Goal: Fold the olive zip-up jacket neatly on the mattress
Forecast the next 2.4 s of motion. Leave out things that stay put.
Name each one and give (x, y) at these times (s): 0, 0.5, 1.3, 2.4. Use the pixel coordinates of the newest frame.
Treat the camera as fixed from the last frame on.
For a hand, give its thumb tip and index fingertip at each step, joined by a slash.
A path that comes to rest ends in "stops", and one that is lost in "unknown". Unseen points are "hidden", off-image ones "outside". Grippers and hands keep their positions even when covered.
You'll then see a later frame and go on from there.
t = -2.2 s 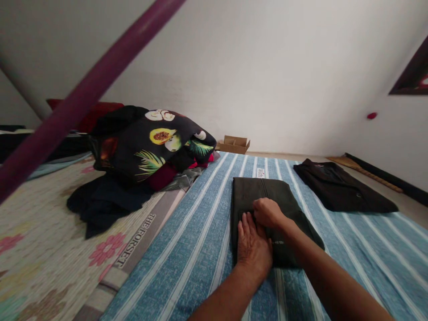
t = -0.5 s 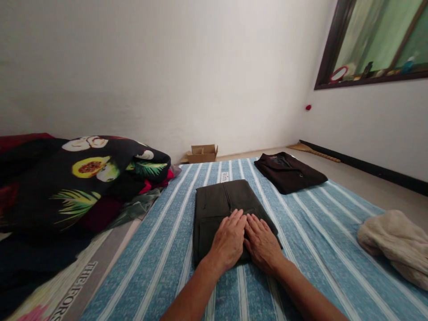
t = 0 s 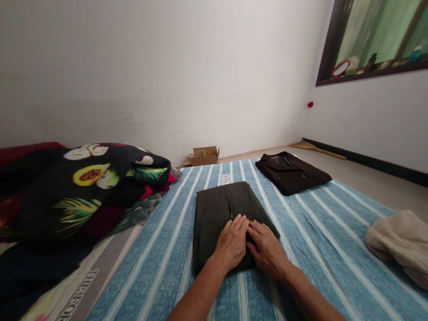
left hand: (244, 235)/(249, 222) (246, 238)/(250, 224) (245, 238)/(249, 224) (200, 228)/(194, 227)
right hand: (251, 242)/(244, 228) (260, 207)/(259, 210) (278, 218)/(277, 224) (267, 258)/(262, 272)

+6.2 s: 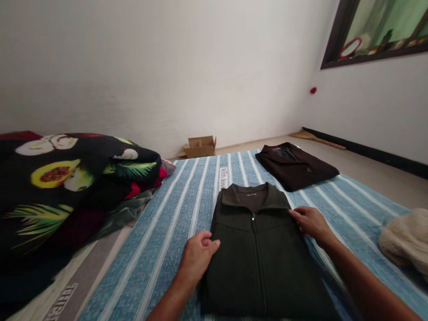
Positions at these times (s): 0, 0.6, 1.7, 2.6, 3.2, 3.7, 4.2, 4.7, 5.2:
olive zip-up jacket: (259, 251) (256, 248) (262, 252) (261, 252) (260, 249) (260, 247) (261, 255) (259, 261) (257, 259)
left hand: (220, 240)/(215, 235) (218, 234)/(209, 242) (215, 307)/(211, 294) (218, 294)/(207, 293) (219, 293)/(213, 288) (219, 288)/(215, 287) (213, 290)/(206, 292) (213, 306)/(212, 292) (213, 312)/(209, 306)
right hand: (289, 210)/(290, 218) (296, 219)/(294, 227) (298, 229)/(299, 239) (298, 230)/(299, 237) (297, 228)/(299, 235) (297, 227)/(298, 234) (290, 228)/(289, 223) (220, 262)/(214, 269) (219, 258)/(210, 263)

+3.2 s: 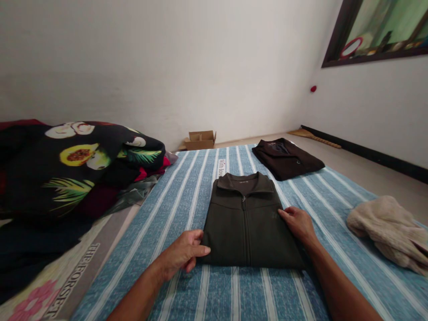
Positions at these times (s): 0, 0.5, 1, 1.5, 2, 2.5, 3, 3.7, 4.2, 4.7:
left hand: (212, 249)/(207, 248) (212, 246)/(209, 248) (207, 247)/(202, 249) (207, 258)/(206, 251) (207, 260)/(204, 259) (204, 260)/(197, 258) (203, 254)/(196, 252) (204, 239)/(199, 241) (208, 231)/(200, 230) (217, 196)/(213, 197)
right hand: (280, 209)/(282, 215) (280, 209)/(281, 215) (272, 206)/(273, 204) (214, 231)/(209, 237) (213, 229)/(206, 233) (212, 229)/(205, 234) (210, 229)/(205, 232) (249, 219)/(248, 224) (261, 223)/(261, 212) (272, 199)/(274, 198)

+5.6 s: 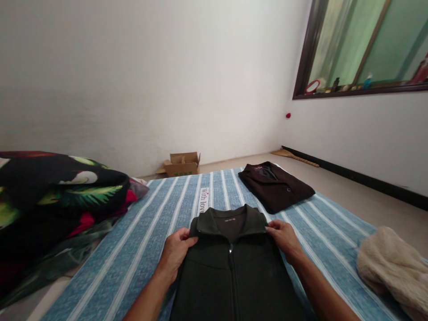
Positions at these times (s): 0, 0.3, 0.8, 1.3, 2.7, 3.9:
olive zip-up jacket: (233, 272) (233, 267) (238, 265) (250, 276) (283, 174) (278, 180)
left hand: (198, 237)/(194, 238) (204, 239)/(198, 240) (200, 270)/(208, 262) (207, 271)/(212, 253) (264, 176)/(261, 175) (262, 180)/(262, 180)
right hand: (265, 229)/(267, 233) (264, 229)/(266, 228) (276, 279)/(267, 264) (282, 269)/(268, 241) (294, 169)/(299, 170) unknown

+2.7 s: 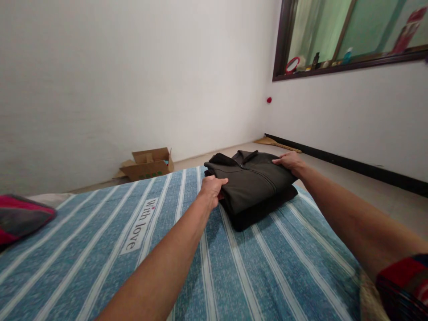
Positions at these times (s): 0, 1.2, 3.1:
olive zip-up jacket: (253, 178) (246, 187) (234, 234)

